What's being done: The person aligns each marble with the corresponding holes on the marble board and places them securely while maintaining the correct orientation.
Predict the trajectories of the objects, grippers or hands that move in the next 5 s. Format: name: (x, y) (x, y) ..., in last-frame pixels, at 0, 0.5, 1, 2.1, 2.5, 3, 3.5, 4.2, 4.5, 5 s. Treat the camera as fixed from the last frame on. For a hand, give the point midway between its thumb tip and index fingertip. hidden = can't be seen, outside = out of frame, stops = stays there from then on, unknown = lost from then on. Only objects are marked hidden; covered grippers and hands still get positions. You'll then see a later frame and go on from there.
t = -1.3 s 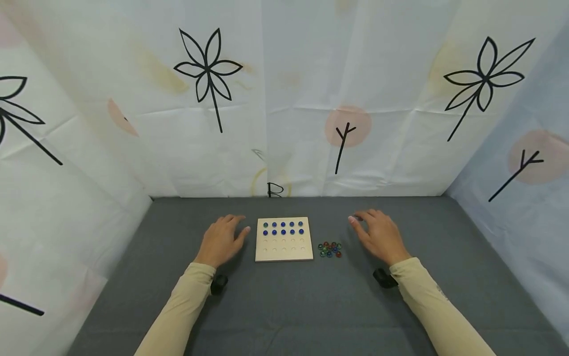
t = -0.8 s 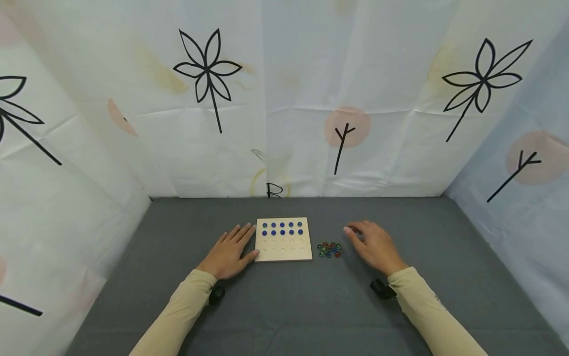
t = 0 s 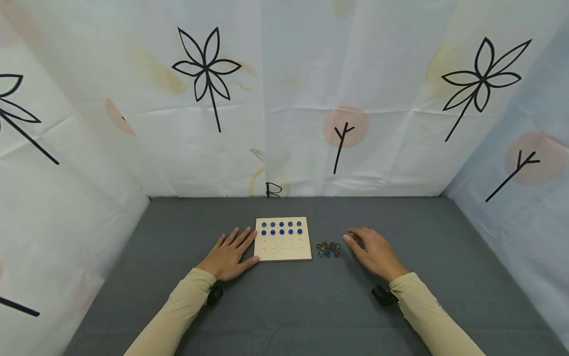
translucent green glass marble: (338, 246) (338, 246) (338, 246) (338, 246) (338, 245) (337, 244) (340, 242) (328, 239) (323, 239) (313, 238)
right hand: (346, 237) (343, 249) (344, 250) (339, 247) (337, 248) (337, 248) (340, 244) (326, 242) (321, 243) (312, 242)

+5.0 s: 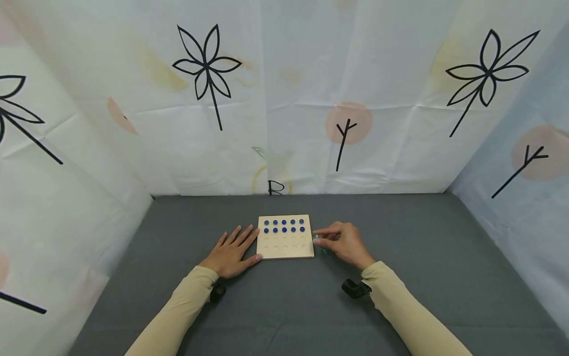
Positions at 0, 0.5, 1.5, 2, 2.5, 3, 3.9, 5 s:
translucent green glass marble: (316, 236) (309, 237) (284, 238) (276, 237) (271, 236) (268, 238) stops
right hand: (314, 240) (306, 241) (281, 239) (273, 239) (268, 238) (266, 238) stops

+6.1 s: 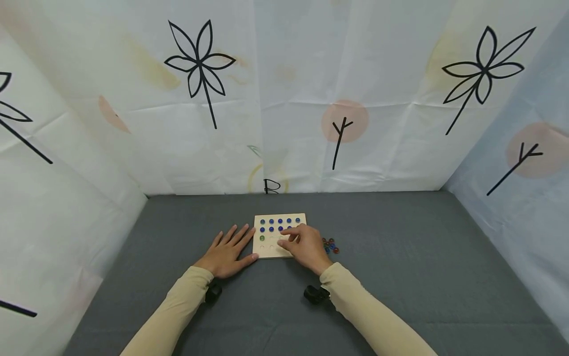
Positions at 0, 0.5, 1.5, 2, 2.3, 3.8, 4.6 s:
red glass marble: (336, 250) (336, 250) (336, 250) (336, 250) (336, 250) (332, 248) (314, 244)
right hand: (278, 239) (296, 239) (326, 244) (336, 247) (336, 250) (331, 251) (312, 247)

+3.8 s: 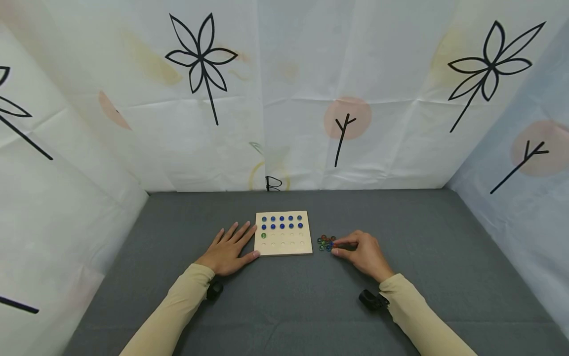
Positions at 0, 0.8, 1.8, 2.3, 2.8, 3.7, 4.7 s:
red glass marble: (334, 246) (316, 242) (290, 235) (280, 237) (276, 237) stops
right hand: (333, 249) (314, 245) (287, 239) (277, 240) (272, 239) stops

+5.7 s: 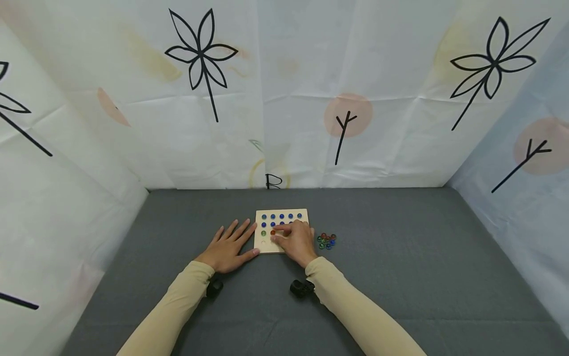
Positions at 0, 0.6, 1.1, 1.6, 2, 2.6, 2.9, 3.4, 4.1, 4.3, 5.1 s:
right hand: (270, 233) (276, 234) (290, 236) (303, 236) (312, 237) (323, 245) (326, 247) (328, 250) (326, 252) (326, 252) (319, 248)

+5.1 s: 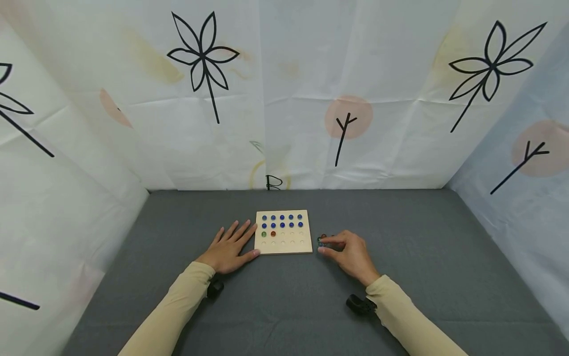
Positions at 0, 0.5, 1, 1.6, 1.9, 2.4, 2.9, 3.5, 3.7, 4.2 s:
light blue glass marble: (321, 244) (308, 238) (296, 235) (290, 232) (287, 231) (285, 232) stops
right hand: (319, 249) (306, 242) (295, 238) (287, 235) (285, 234) stops

